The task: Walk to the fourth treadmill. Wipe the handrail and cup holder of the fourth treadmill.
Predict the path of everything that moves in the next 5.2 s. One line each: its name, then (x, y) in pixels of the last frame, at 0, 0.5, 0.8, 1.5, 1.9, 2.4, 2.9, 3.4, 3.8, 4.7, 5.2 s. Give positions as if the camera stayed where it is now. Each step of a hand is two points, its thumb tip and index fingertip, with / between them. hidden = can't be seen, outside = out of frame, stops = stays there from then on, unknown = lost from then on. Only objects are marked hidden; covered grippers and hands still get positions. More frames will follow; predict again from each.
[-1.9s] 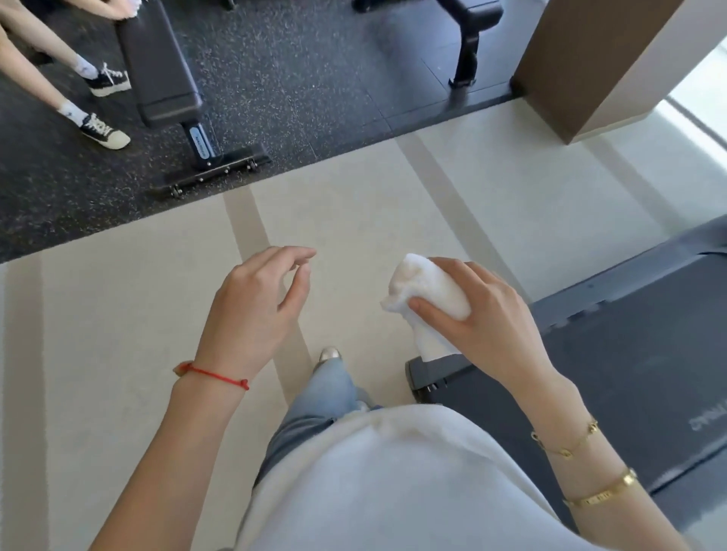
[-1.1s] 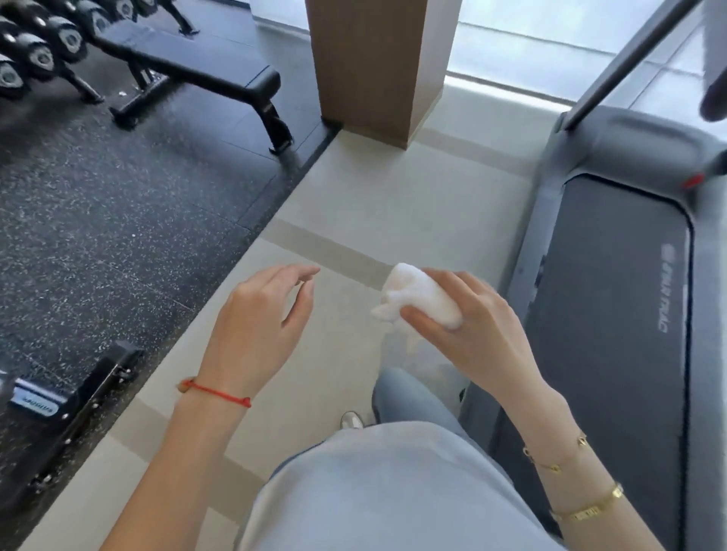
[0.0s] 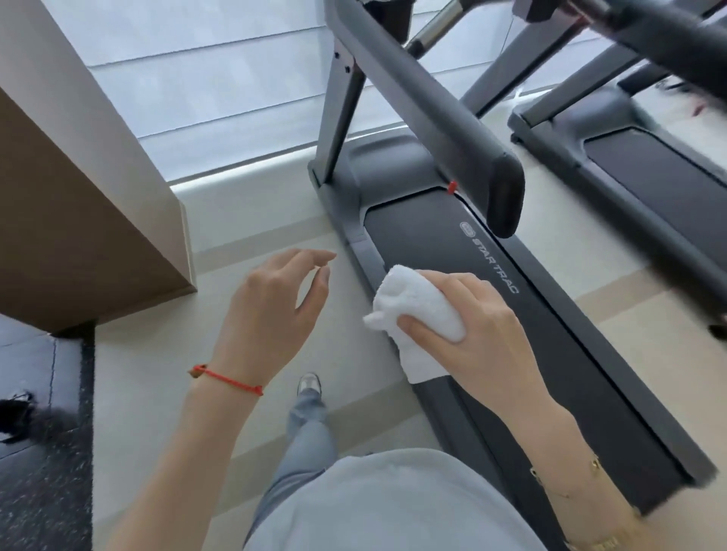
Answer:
white cloth: (416, 316) (430, 130) (480, 115) (474, 143) (446, 116) (442, 112) (441, 109) (481, 150) (488, 159) (431, 105) (390, 58)
left hand: (319, 272)/(328, 260) (399, 97)/(413, 94) (437, 76)/(453, 73) (457, 89)/(459, 101) (442, 75)/(447, 83) (431, 75)/(438, 87) (425, 80)/(438, 87) (451, 101)/(464, 108) (456, 108)/(467, 116) (413, 49)/(425, 51) (377, 17)/(387, 22)
right hand: (405, 318)/(415, 276) (421, 126)/(450, 106) (470, 106)/(512, 97) (472, 119)/(495, 138) (454, 91)/(469, 116) (437, 97)/(466, 111) (437, 93)/(465, 107) (486, 136)/(516, 147) (500, 137)/(510, 155) (442, 77)/(459, 110) (399, 36)/(413, 58)

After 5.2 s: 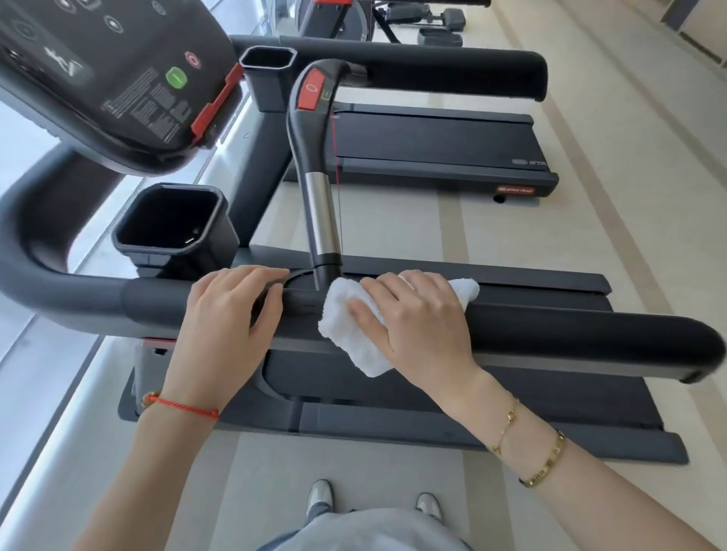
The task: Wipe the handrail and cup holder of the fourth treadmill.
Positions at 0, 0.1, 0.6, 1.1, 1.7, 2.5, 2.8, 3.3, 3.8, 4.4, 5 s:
white cloth: (359, 320) (329, 317) (337, 315) (349, 319) (166, 306) (167, 304) (185, 305) (211, 308) (230, 307) (307, 315) (473, 330)
left hand: (274, 289)/(283, 276) (254, 287)/(267, 280) (245, 295)/(259, 287) (241, 294)/(257, 285) (112, 280)/(136, 275) (101, 281)/(127, 273) (105, 282)/(128, 274) (102, 280)/(128, 272) (104, 281)/(129, 273) (224, 290)/(239, 287) (399, 295)/(404, 296)
right hand: (361, 292)/(376, 288) (326, 291)/(347, 286) (333, 287)/(358, 293) (348, 297)/(365, 283) (151, 278)/(204, 287) (150, 295)/(191, 275) (171, 279)/(221, 285) (200, 284)/(242, 282) (228, 273)/(261, 285) (307, 298)/(331, 284) (484, 308)/(490, 299)

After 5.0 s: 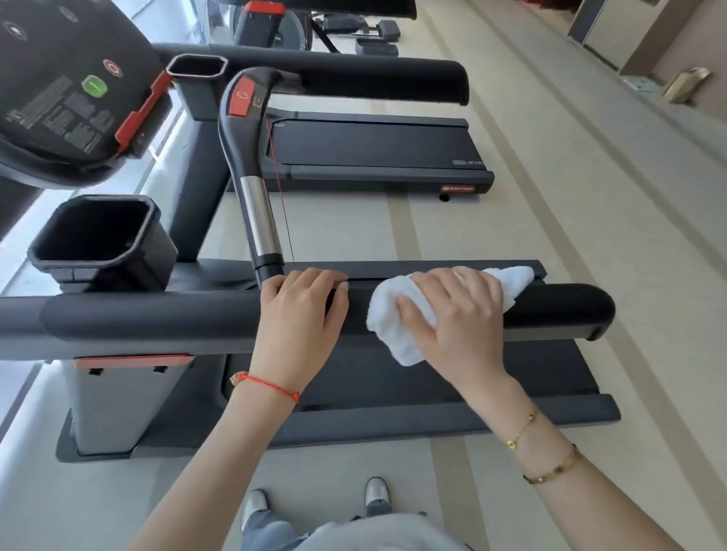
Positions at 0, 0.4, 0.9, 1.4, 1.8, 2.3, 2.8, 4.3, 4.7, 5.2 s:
white cloth: (407, 311) (447, 309) (467, 312) (416, 312) (457, 312) (550, 310) (590, 319) (557, 317) (577, 315) (556, 311)
left hand: (335, 285)/(341, 286) (352, 286)/(358, 296) (354, 286)/(358, 292) (352, 288)/(358, 295) (381, 288)/(387, 290) (491, 289)/(489, 291) (526, 283)/(518, 295) (491, 293)/(481, 292) (489, 292)/(479, 291) (495, 289)/(487, 293)
right hand: (412, 289)/(420, 282) (455, 277)/(468, 299) (469, 300)/(472, 283) (418, 298)/(427, 283) (459, 297)/(470, 281) (559, 298)/(561, 277) (600, 315)/(591, 279) (564, 307)/(546, 281) (580, 312)/(562, 279) (566, 285)/(545, 281)

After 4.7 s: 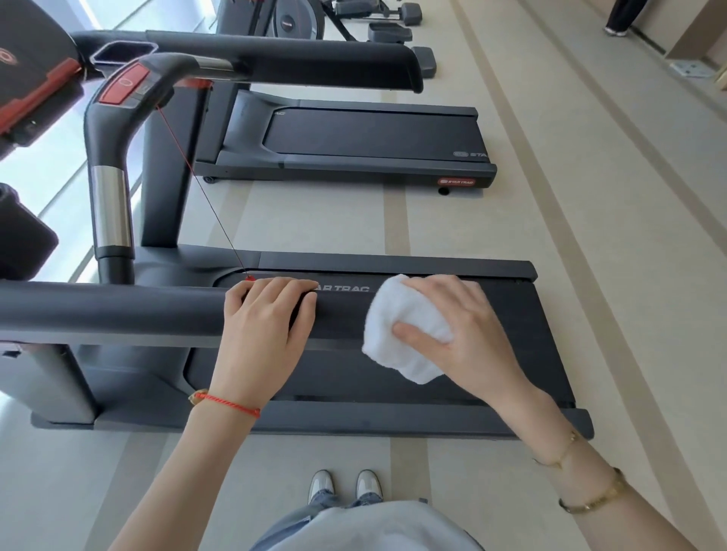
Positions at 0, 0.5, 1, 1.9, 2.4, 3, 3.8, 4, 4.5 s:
white cloth: (402, 325) (385, 320) (440, 322) (275, 318) (95, 316) outside outside outside outside
left hand: (303, 294)/(310, 292) (312, 291)/(322, 295) (338, 291)/(345, 296) (185, 291)/(202, 287) (2, 290)/(33, 280) outside outside outside outside
right hand: (396, 323)/(401, 284) (385, 292)/(389, 286) (438, 288)/(425, 302) (256, 308)/(285, 281) (62, 304)/(117, 274) outside outside outside outside

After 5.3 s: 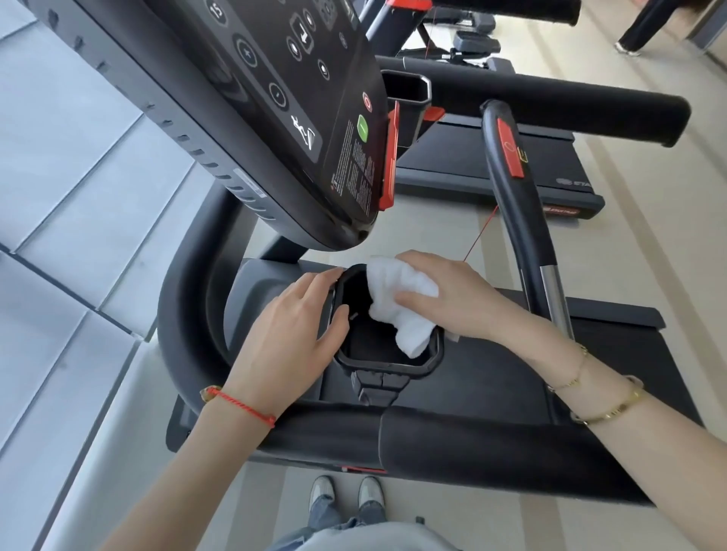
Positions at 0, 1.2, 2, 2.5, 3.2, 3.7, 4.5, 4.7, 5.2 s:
white cloth: (400, 300) (413, 310) (388, 301) (405, 306) (408, 302) (415, 388) (392, 365) (383, 366) (413, 355)
right hand: (396, 290)/(389, 264) (405, 316)/(428, 268) (384, 291)/(353, 249) (404, 293)/(399, 254) (405, 289)/(407, 266) (417, 392)/(389, 324) (355, 376)/(391, 371) (354, 376)/(390, 371) (412, 357)/(432, 301)

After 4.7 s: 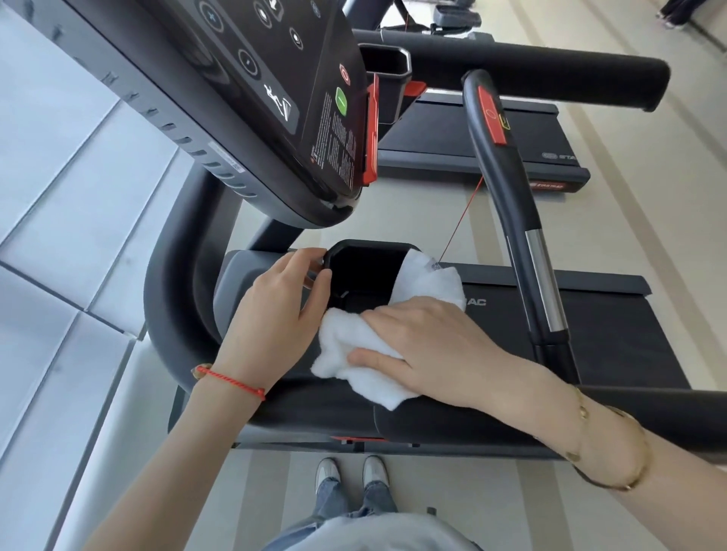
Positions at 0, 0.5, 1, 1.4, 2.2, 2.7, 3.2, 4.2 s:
white cloth: (375, 336) (403, 323) (400, 310) (390, 281) (377, 280) (392, 284) (390, 281) (406, 301)
right hand: (346, 346)/(382, 341) (402, 324)/(419, 270) (404, 296)/(425, 247) (385, 268)/(386, 225) (365, 258)/(361, 235) (381, 260)/(378, 238) (377, 261)/(369, 236) (399, 298)/(423, 293)

